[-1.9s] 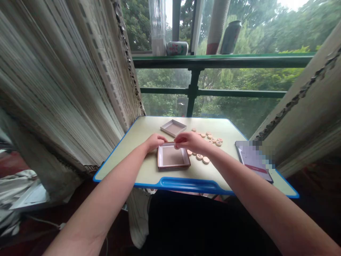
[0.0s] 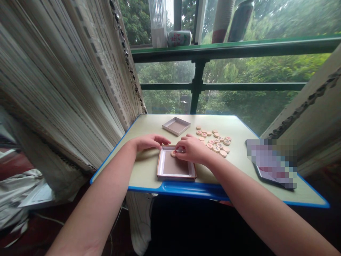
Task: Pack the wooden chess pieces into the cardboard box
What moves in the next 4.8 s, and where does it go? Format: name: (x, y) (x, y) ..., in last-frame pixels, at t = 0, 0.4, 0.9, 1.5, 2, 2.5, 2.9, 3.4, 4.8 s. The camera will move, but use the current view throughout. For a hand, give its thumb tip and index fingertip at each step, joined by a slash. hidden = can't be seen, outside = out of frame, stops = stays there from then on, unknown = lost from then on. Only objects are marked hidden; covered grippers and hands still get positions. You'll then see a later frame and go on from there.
brown-edged cardboard box lid: (176, 164) (178, 166) (175, 164) (162, 155) (147, 142) (136, 140) stops
white cardboard box tray: (176, 126) (176, 126) (176, 126) (176, 126) (176, 126) (177, 127) (171, 130) (172, 145) (179, 166)
round wooden chess piece: (174, 154) (171, 152) (173, 153) (176, 153) (182, 135) (189, 135) (189, 136) (191, 135) (172, 154)
left hand: (162, 150)/(171, 144) (162, 152)/(171, 145) (164, 149)/(170, 145) (160, 140)/(164, 138) (144, 125)/(144, 120) (173, 136)/(171, 134) (172, 139)/(167, 138) (174, 135)/(172, 133) (168, 152)/(171, 152)
right hand: (173, 154)/(176, 151) (173, 152)/(175, 150) (173, 154)/(175, 152) (170, 155)/(169, 153) (180, 133)/(182, 130) (187, 134)/(188, 134) (186, 135)/(186, 135) (188, 135)/(188, 135) (177, 154)/(172, 155)

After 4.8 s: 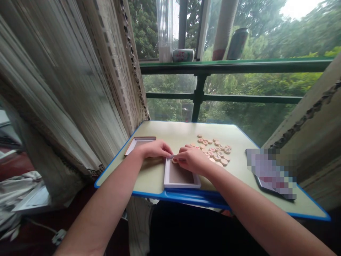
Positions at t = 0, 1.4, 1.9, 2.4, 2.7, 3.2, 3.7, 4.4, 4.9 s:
round wooden chess piece: (200, 136) (193, 140) (181, 141) (179, 141) (177, 140) (182, 142) (180, 147) stops
left hand: (171, 158)/(174, 158) (172, 157)/(173, 158) (174, 155)/(173, 157) (177, 141)/(178, 138) (178, 142)/(177, 142) (184, 144)/(183, 144) (180, 140)/(180, 142) (191, 145)/(191, 146) (198, 145)/(195, 150)
right hand: (180, 161)/(174, 161) (195, 141)/(189, 140) (193, 144)/(189, 143) (189, 145)/(187, 147) (195, 141)/(192, 143) (202, 142)/(200, 143) (199, 142)/(197, 138) (202, 138)/(200, 137) (198, 140)/(199, 137)

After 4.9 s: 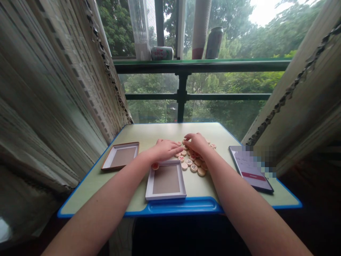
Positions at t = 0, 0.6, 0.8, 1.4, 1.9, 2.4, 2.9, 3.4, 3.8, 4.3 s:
round wooden chess piece with red character: hidden hidden hidden hidden hidden hidden (178, 150) (164, 166) (165, 171) (158, 168)
left hand: (182, 148)/(181, 153) (167, 143)/(170, 143) (162, 146)/(168, 148) (183, 160)/(183, 163) (169, 146)/(173, 147) (162, 144)/(165, 144) (154, 157)/(151, 157) (151, 165)/(152, 164) (153, 165)/(153, 164) (155, 166)/(156, 165)
right hand: (184, 141)/(184, 138) (187, 143)/(185, 144) (185, 155)/(181, 154) (188, 146)/(188, 148) (186, 149)/(185, 152) (184, 145)/(182, 145) (179, 151)/(176, 148) (162, 168)/(161, 166) (166, 174)/(165, 169) (160, 171)/(160, 169)

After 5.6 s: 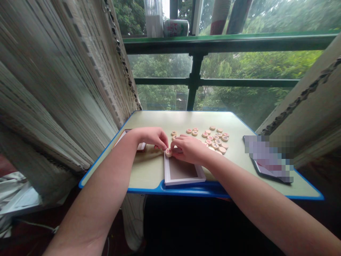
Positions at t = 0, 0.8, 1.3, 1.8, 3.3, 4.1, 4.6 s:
left hand: (166, 151)/(167, 151) (171, 151)/(170, 152) (171, 151)/(169, 152) (176, 144)/(175, 145) (194, 142)/(191, 150) (190, 131)/(182, 145) (188, 132)/(181, 142)
right hand: (174, 154)/(172, 151) (203, 143)/(200, 142) (202, 149)/(196, 147) (196, 137)/(197, 143) (216, 157)/(215, 154) (223, 153)/(230, 154) (222, 152)/(218, 149)

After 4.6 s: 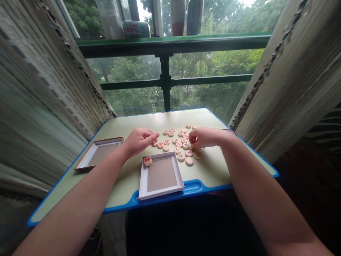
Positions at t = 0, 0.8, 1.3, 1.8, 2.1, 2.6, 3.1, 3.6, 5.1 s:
round wooden chess piece: (189, 161) (189, 161) (189, 161) (189, 161) (189, 161) (189, 161) (189, 161) (189, 161) (204, 171)
left hand: (159, 135)/(154, 146) (158, 138)/(154, 145) (164, 141)/(160, 146) (169, 147)/(161, 152) (176, 130)/(174, 132) (179, 131)/(180, 133) (178, 131)/(180, 127) (168, 132)/(175, 133) (201, 173)/(195, 161)
right hand: (196, 149)/(193, 146) (197, 144)/(198, 141) (192, 143)/(191, 142) (189, 129)/(189, 130) (193, 131)/(191, 129) (193, 132)/(187, 130) (191, 129)/(188, 127) (190, 132)/(183, 130) (206, 155)/(207, 158)

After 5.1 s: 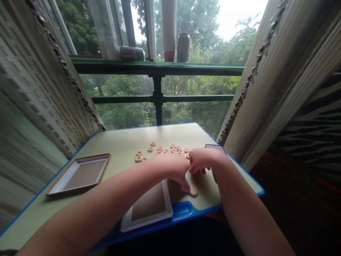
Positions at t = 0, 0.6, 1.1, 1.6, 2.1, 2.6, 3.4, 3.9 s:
round wooden chess piece: (193, 191) (194, 187) (154, 140) (153, 141) (153, 142) hidden hidden hidden
left hand: (190, 193)/(185, 179) (193, 184)/(191, 183) (154, 139)/(153, 138) unknown
right hand: (195, 172)/(196, 174) (187, 142)/(186, 141) (186, 145)/(179, 143) (179, 144)/(174, 142) (179, 145)/(174, 144) (171, 151)/(167, 149) (170, 153)/(167, 152) (172, 151)/(169, 150)

